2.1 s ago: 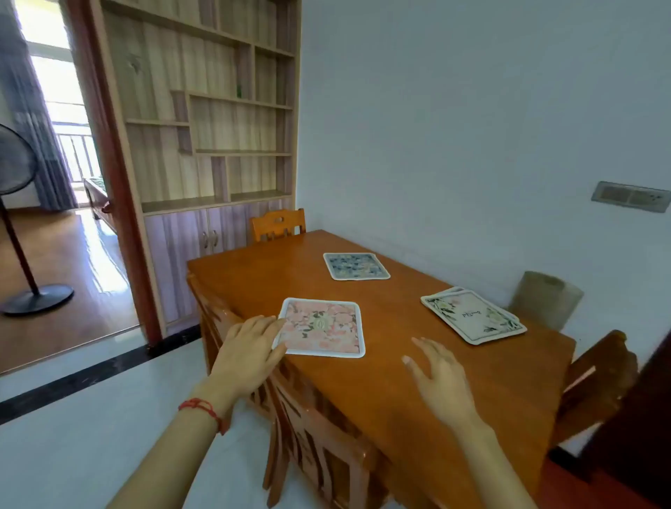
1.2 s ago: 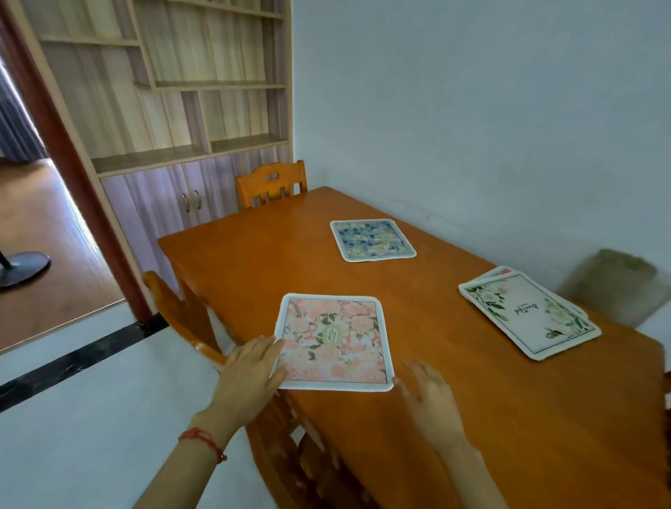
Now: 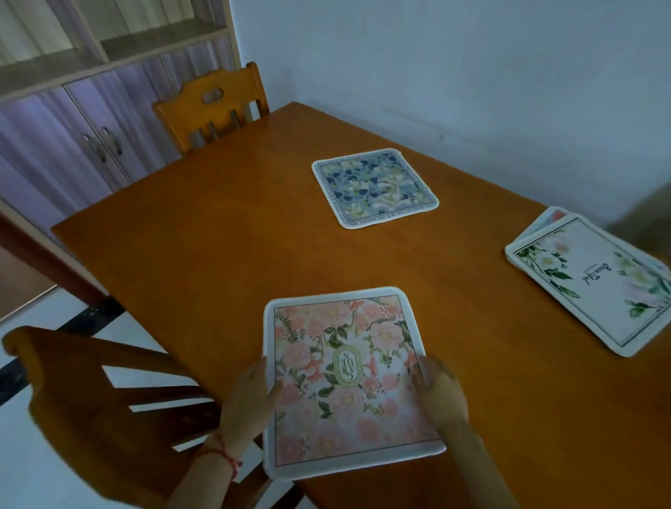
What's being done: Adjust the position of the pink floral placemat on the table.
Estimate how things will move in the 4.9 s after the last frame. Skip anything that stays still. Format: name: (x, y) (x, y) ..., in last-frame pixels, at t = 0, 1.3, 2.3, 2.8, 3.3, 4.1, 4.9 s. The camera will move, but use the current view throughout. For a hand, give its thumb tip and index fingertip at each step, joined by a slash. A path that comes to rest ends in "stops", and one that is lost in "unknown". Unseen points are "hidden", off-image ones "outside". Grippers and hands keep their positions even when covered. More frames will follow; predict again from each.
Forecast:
pink floral placemat: (347, 369) (369, 388) (478, 445) (466, 434) (462, 434) (466, 434) (468, 432)
left hand: (288, 370)/(281, 354) (293, 360)/(293, 352) (406, 383)/(403, 373) (405, 376)/(401, 370) (396, 380)/(397, 364) (414, 377)/(415, 350) (376, 429)/(364, 396)
right hand: (415, 366)/(413, 358) (455, 405)/(452, 399) outside (569, 499)/(570, 494) (573, 505)/(571, 495) outside (573, 451)/(580, 432)

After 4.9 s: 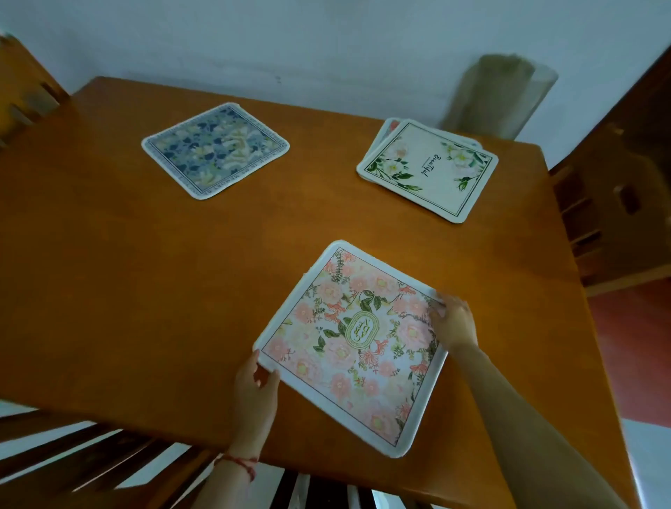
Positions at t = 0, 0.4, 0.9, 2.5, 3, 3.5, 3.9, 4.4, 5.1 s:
left hand: (277, 368)/(261, 346) (289, 358)/(268, 334) (299, 311)/(294, 291) (284, 320)/(276, 301) unknown
right hand: (434, 308)/(437, 292) (440, 317)/(445, 297) (447, 370)/(459, 354) (436, 369)/(444, 356) (437, 304)/(447, 293) (442, 315)/(453, 296) (446, 358)/(468, 346) (439, 337)/(451, 318) (421, 378)/(441, 366)

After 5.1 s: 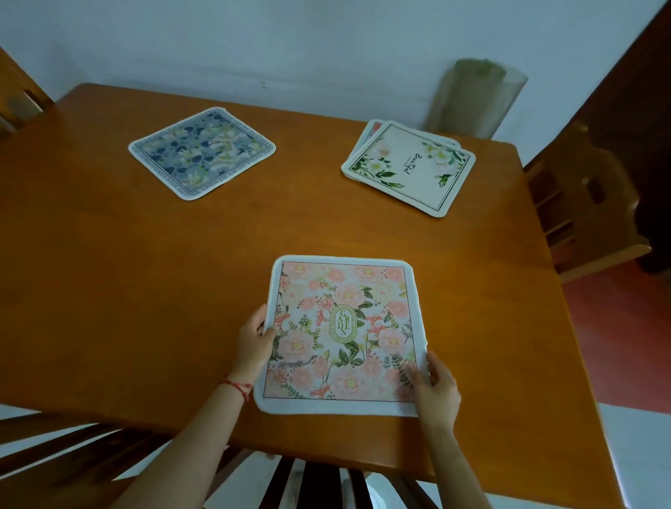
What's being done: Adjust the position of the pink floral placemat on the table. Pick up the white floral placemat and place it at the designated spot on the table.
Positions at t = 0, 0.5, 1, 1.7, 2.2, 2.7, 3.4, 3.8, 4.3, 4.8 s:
pink floral placemat: (343, 326) (341, 326) (348, 330) (349, 328) (344, 308) stops
left hand: (276, 326)/(278, 304) (265, 338)/(259, 314) (270, 342)/(267, 315) (285, 344)/(283, 322) (308, 381)/(304, 354) (340, 470)/(326, 415) outside outside outside outside
right hand: (407, 362)/(426, 351) (410, 358)/(427, 343) (414, 369)/(431, 353) (410, 375)/(423, 360) (412, 394)/(424, 368) (442, 490)/(453, 445) outside outside outside outside

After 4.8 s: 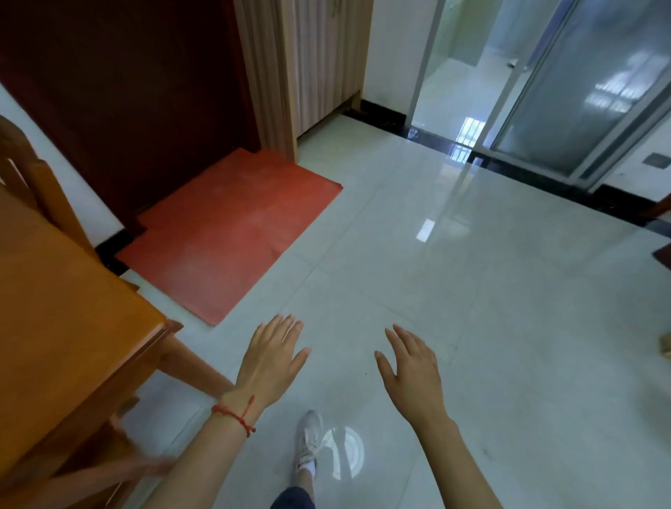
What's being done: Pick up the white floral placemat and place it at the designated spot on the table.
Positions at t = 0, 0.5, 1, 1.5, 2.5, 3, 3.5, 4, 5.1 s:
left hand: (306, 345)/(294, 341) (292, 241)/(284, 241) (278, 179)/(271, 193) (223, 160)/(217, 183) (114, 115)/(114, 141) (65, 97)/(59, 124) outside outside outside
right hand: (377, 344)/(385, 338) (353, 224)/(360, 235) (324, 161)/(328, 174) (266, 141)/(268, 152) (155, 99)/(153, 101) (100, 80)/(100, 86) (9, 86)/(8, 92) outside outside

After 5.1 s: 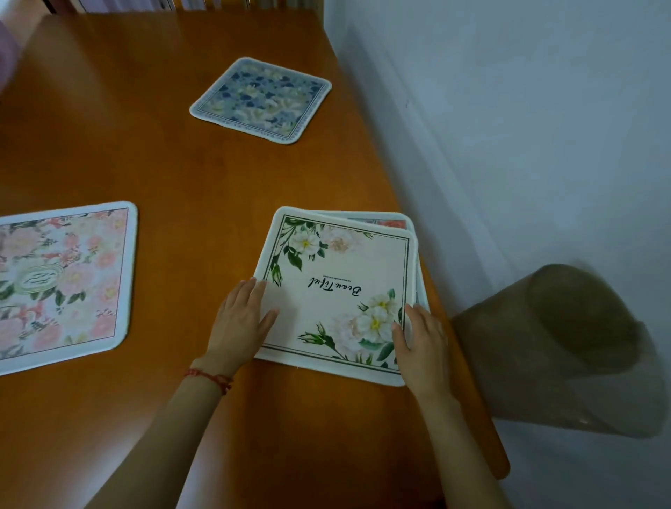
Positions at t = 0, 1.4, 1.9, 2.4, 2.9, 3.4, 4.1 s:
white floral placemat with lettering: (335, 287) (332, 303) (324, 325) (317, 364) (284, 459) outside outside
left hand: (276, 306)/(261, 278) (254, 292)/(251, 282) (238, 315)/(237, 304) (212, 365)/(209, 350) outside/(130, 498) outside unknown
right hand: (392, 324)/(404, 308) (407, 325)/(408, 317) (409, 343)/(413, 333) (419, 371)/(423, 353) (406, 422)/(409, 398) outside/(294, 503) outside

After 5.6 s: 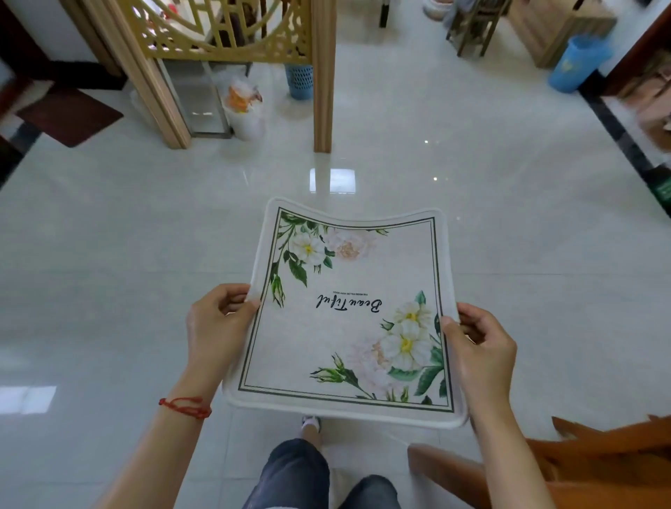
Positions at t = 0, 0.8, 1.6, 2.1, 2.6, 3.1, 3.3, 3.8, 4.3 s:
white floral placemat with lettering: (349, 304) (405, 157) (523, 133) (590, 153) outside outside outside outside outside
left hand: (257, 296)/(254, 287) (343, 148)/(342, 141) (478, 104)/(479, 101) (555, 119)/(560, 115) (659, 135)/(661, 134) outside outside outside outside
right hand: (445, 318)/(450, 305) (470, 173)/(475, 163) (573, 170)/(584, 166) (629, 201)/(643, 199) outside outside outside outside outside

